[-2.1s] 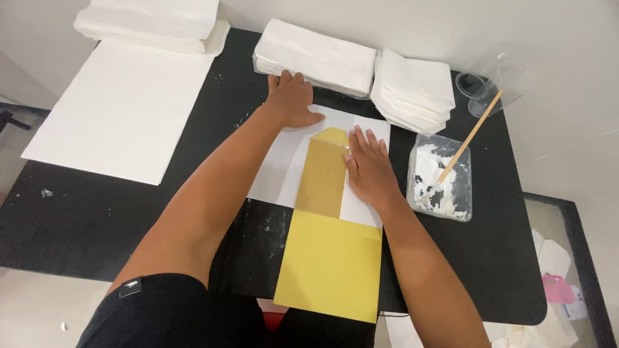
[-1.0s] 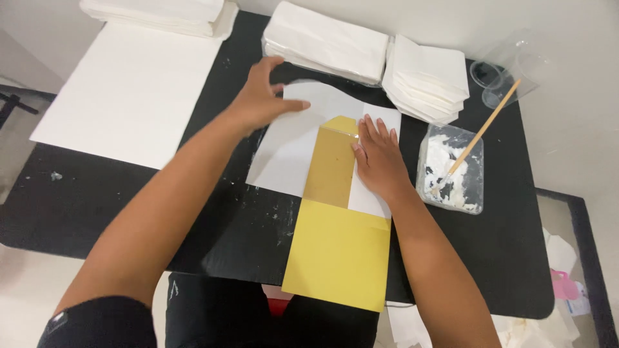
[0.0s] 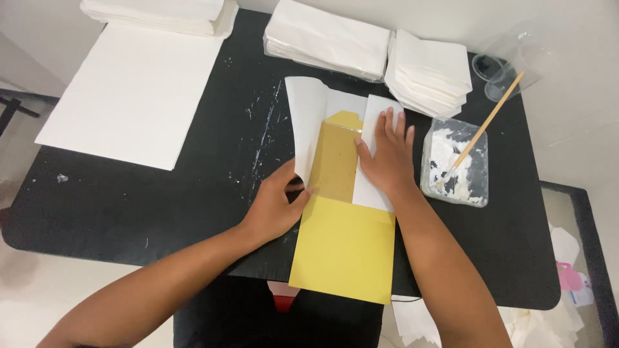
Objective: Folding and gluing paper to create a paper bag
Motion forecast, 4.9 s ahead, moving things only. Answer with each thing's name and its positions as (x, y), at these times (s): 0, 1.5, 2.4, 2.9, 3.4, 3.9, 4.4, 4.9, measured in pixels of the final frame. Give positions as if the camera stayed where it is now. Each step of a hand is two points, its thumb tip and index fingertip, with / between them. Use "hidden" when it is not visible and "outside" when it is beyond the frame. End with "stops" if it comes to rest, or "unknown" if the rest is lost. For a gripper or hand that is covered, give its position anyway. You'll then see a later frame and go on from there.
white paper sheet (folded into a bag): (343, 145) (357, 150) (358, 148) (358, 149) (359, 148) (359, 148) (359, 148) (336, 148)
yellow cardboard template: (344, 233) (347, 237) (345, 237) (345, 239) (344, 237) (344, 235) (344, 234) (330, 238)
left hand: (312, 188)/(309, 146) (353, 199)/(363, 172) (346, 206)/(351, 183) (361, 219)/(364, 193) (378, 172)/(379, 152) (383, 128)/(384, 115) (374, 167)/(380, 136) (333, 224)/(341, 184)
right hand: (359, 138)/(380, 115) (384, 148)/(385, 113) (378, 129)/(388, 113) (388, 128)/(392, 111) (388, 129)/(390, 112) (387, 128)/(390, 113) (392, 127)/(393, 111) (357, 144)/(369, 118)

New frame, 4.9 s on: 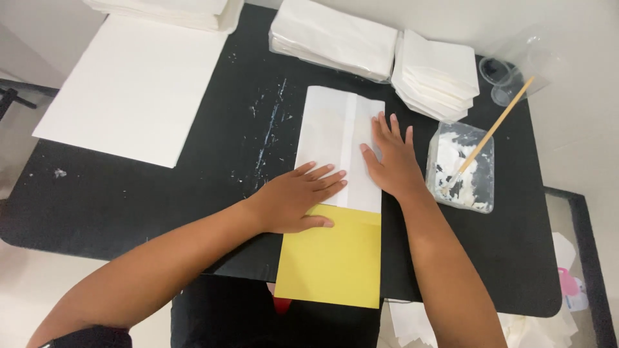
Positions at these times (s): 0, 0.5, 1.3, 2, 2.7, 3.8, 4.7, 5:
yellow cardboard template: (331, 240) (329, 238) (329, 237) (329, 237) (326, 225) (325, 227) stops
left hand: (335, 226)/(344, 186) (357, 135)/(354, 110) (345, 151)/(350, 128) (318, 245)/(334, 216) (316, 117)/(310, 103) (320, 116)/(313, 100) (333, 115)/(335, 99) (335, 123)/(340, 112)
right hand: (361, 145)/(373, 119) (359, 144)/(372, 121) (364, 141)/(373, 122) (363, 142)/(372, 121) (362, 121)/(371, 118) (362, 122)/(373, 118) (356, 120)/(363, 106) (357, 126)/(370, 102)

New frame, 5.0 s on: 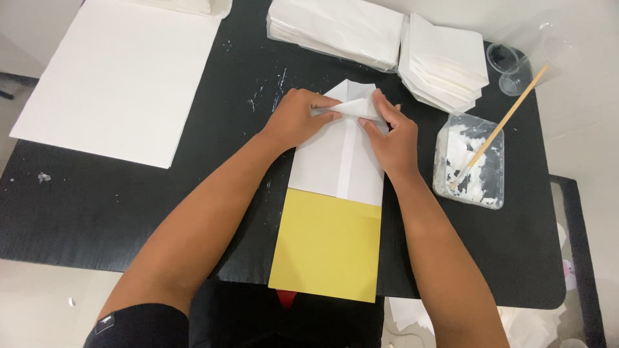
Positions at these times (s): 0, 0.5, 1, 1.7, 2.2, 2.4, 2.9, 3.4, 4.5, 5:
left hand: (338, 116)/(344, 103) (340, 133)/(352, 120) (343, 156)/(350, 147) (332, 157)/(337, 155) (350, 152)/(364, 98) (346, 154)/(363, 98) (347, 159)/(364, 95) (346, 158)/(363, 95) (332, 180)/(343, 158) (324, 150)/(329, 131)
right hand: (361, 118)/(375, 93) (364, 132)/(356, 112) (363, 126)/(359, 110) (336, 146)/(360, 108) (333, 152)/(363, 104) (334, 153)/(363, 104) (356, 133)/(399, 90) (343, 140)/(372, 106) (362, 133)/(368, 109) (342, 163)/(340, 134)

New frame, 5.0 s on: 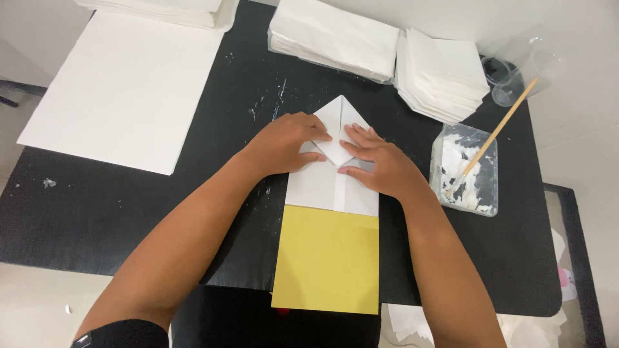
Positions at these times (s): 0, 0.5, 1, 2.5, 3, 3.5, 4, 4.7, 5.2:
white paper sheet (folded into a bag): (335, 159) (334, 160) (336, 171) (335, 178) (336, 182) (336, 183) (337, 170) (345, 162) (349, 162)
yellow cardboard template: (328, 244) (329, 242) (325, 255) (326, 265) (315, 271) (321, 280) (332, 271) (346, 259) (348, 257)
left hand: (323, 159)/(329, 141) (324, 158)/(326, 143) (332, 167)/(332, 157) (327, 152)/(315, 127) (335, 158)/(323, 130) (332, 163)/(324, 143) (334, 152)/(324, 136) (343, 141)/(329, 130) (348, 134)/(337, 123)
right hand: (341, 172)/(339, 144) (339, 166)/(335, 165) (341, 161)/(338, 157) (354, 144)/(373, 139) (357, 147)/(377, 139) (352, 141)/(370, 124) (356, 135)/(372, 118) (348, 132)/(366, 132) (358, 129)/(376, 138)

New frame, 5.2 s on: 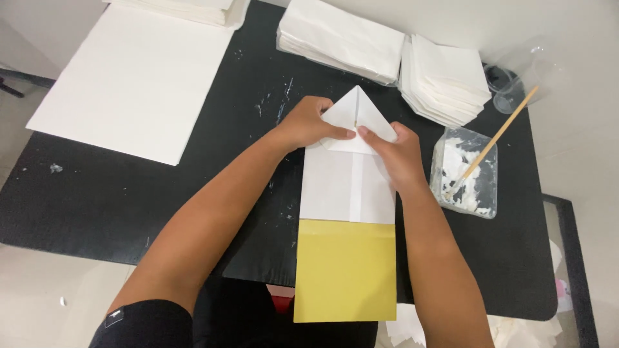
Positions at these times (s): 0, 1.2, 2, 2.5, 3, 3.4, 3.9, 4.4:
white paper sheet (folded into a bag): (350, 160) (343, 176) (352, 162) (354, 162) (354, 168) (352, 172) (358, 167) (357, 161)
yellow cardboard template: (346, 254) (356, 270) (354, 262) (355, 262) (356, 261) (354, 263) (353, 259) (347, 252)
left hand: (350, 133)/(339, 123) (358, 122)/(362, 119) (352, 109)/(356, 106) (350, 110)/(351, 106) (358, 109)/(371, 103) (361, 125)/(376, 116) (364, 141)/(385, 127) (368, 122)/(357, 91)
right hand: (359, 128)/(376, 137) (344, 141)/(360, 144) (355, 127)/(370, 134) (359, 124)/(373, 133) (362, 129)/(374, 135) (358, 133)/(370, 137) (370, 131)/(380, 133) (374, 126)/(385, 129)

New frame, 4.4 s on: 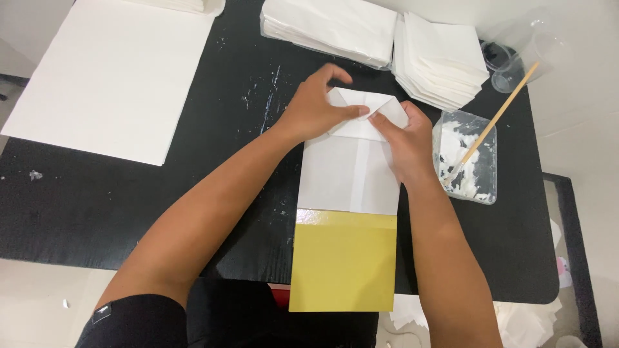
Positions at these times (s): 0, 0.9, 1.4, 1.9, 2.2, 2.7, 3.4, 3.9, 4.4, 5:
white paper sheet (folded into a bag): (352, 151) (352, 153) (350, 154) (349, 153) (349, 153) (344, 161) (347, 160) stops
wooden glue brush: (491, 124) (491, 124) (491, 124) (491, 124) (491, 124) (491, 124) (492, 121) (590, 116) (584, 112) (577, 112)
left hand: (361, 109)/(349, 77) (338, 78)/(348, 95) (358, 114)/(350, 104) (355, 119)/(347, 107) (355, 110)/(348, 103) (344, 139)/(342, 82) (330, 153)/(335, 135) (325, 154)/(332, 134) stops
right hand: (369, 113)/(380, 116) (364, 113)/(381, 122) (366, 114)/(380, 124) (384, 108)/(385, 123) (362, 112)/(376, 121) (371, 110)/(388, 93) (488, 121)/(490, 123) (573, 118)/(580, 120) (546, 124)/(540, 120) (544, 123)/(545, 115)

